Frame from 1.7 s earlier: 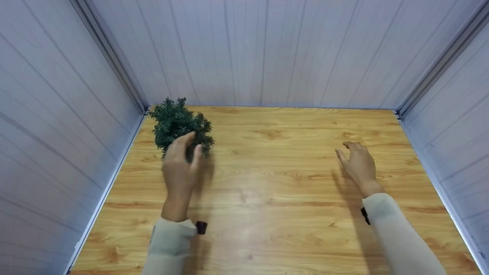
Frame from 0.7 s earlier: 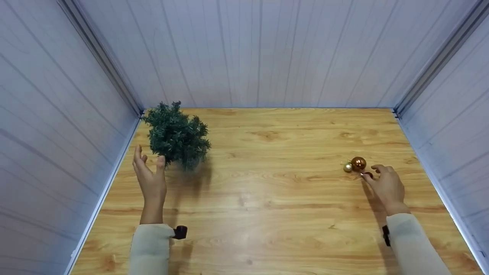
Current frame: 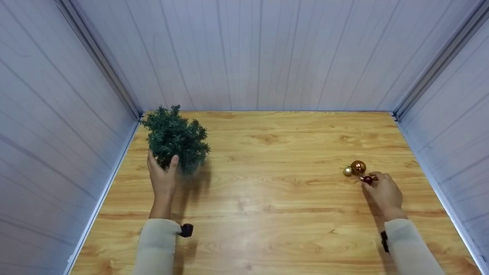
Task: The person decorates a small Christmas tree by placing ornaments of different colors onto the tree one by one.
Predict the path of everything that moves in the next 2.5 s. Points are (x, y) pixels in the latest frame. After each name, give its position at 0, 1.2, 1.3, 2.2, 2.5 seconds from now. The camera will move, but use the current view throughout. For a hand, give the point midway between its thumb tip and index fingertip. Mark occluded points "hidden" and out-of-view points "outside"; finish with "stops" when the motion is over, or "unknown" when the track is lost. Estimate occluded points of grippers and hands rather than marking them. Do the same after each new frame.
small red ball ornament: (368, 180) (369, 183) (369, 183) (365, 185) (358, 175)
left hand: (159, 151) (152, 146) (151, 145) (152, 138) (151, 141)
right hand: (364, 178) (365, 181) (365, 182) (361, 182) (354, 174)

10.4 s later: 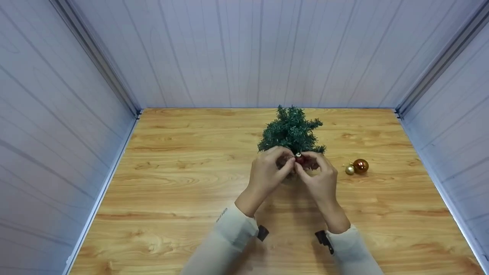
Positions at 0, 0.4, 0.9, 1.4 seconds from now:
left hand: (291, 156) (291, 151) (295, 147) (296, 143)

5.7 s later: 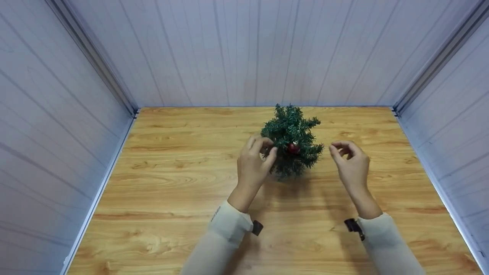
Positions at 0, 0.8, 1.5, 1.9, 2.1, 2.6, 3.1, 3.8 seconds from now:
large copper-gold ball ornament: hidden (358, 164) (360, 163) (362, 163) (364, 163) (368, 161) (364, 163) (356, 167)
left hand: (272, 144) (268, 159) (267, 163) (266, 163) (267, 164) (266, 164) (266, 164) (262, 163)
right hand: (329, 144) (358, 153) (358, 159) (358, 160) (360, 161) (363, 157) (361, 160) (352, 163)

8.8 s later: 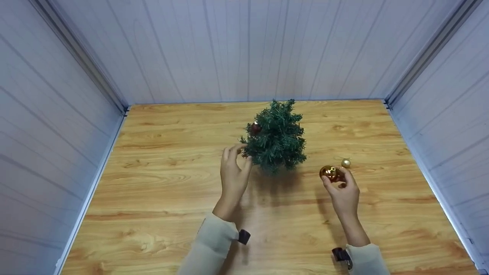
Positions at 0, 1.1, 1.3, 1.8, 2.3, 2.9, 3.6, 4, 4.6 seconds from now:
large copper-gold ball ornament: (329, 173) (301, 167) (299, 166) (293, 169) (291, 166) (290, 161) (289, 164) (291, 160) (293, 161)
left hand: (247, 149) (291, 161) (288, 161) (284, 156) (286, 147) (288, 140) (292, 144) (287, 142) (283, 139)
right hand: (326, 171) (294, 163) (292, 163) (289, 166) (287, 164) (286, 158) (291, 148) (292, 143) (292, 139)

